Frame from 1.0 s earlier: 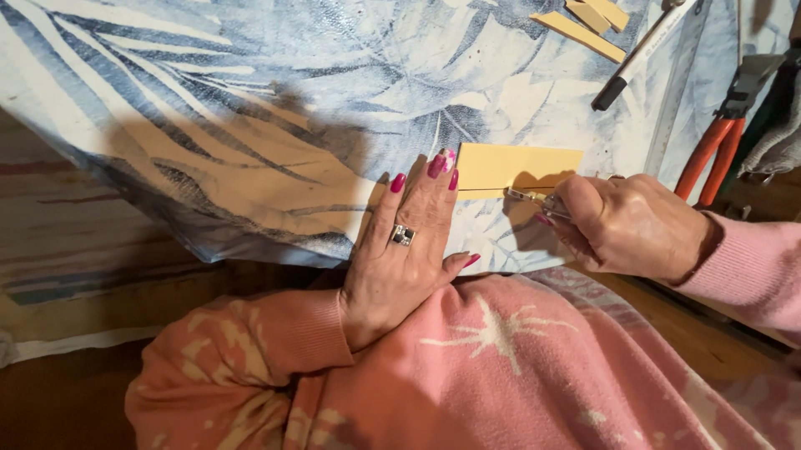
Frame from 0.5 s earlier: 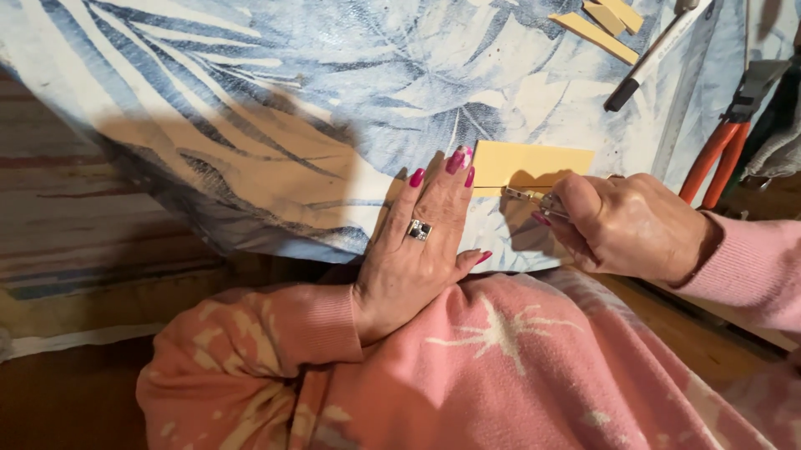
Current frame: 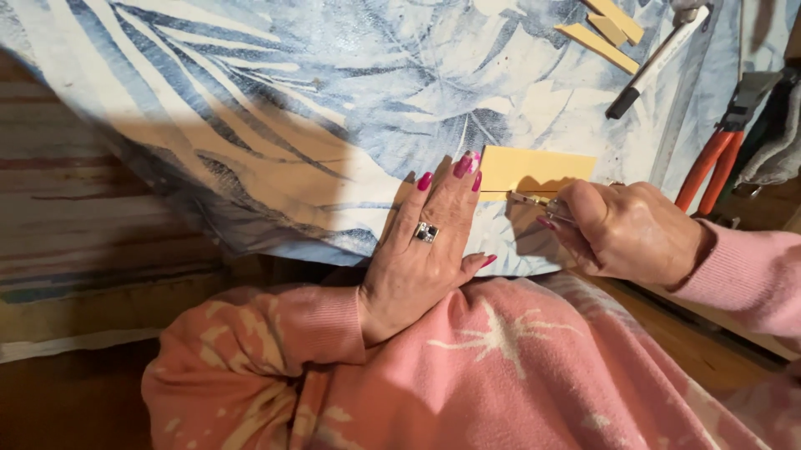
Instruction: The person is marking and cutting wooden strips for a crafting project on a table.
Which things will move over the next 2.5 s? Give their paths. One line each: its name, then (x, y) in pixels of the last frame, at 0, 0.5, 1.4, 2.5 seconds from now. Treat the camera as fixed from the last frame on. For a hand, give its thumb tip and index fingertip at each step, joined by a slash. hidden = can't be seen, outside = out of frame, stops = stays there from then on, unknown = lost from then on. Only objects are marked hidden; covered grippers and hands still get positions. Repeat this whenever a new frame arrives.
right hand: (562, 225)/(578, 205) (563, 222)/(569, 191) stops

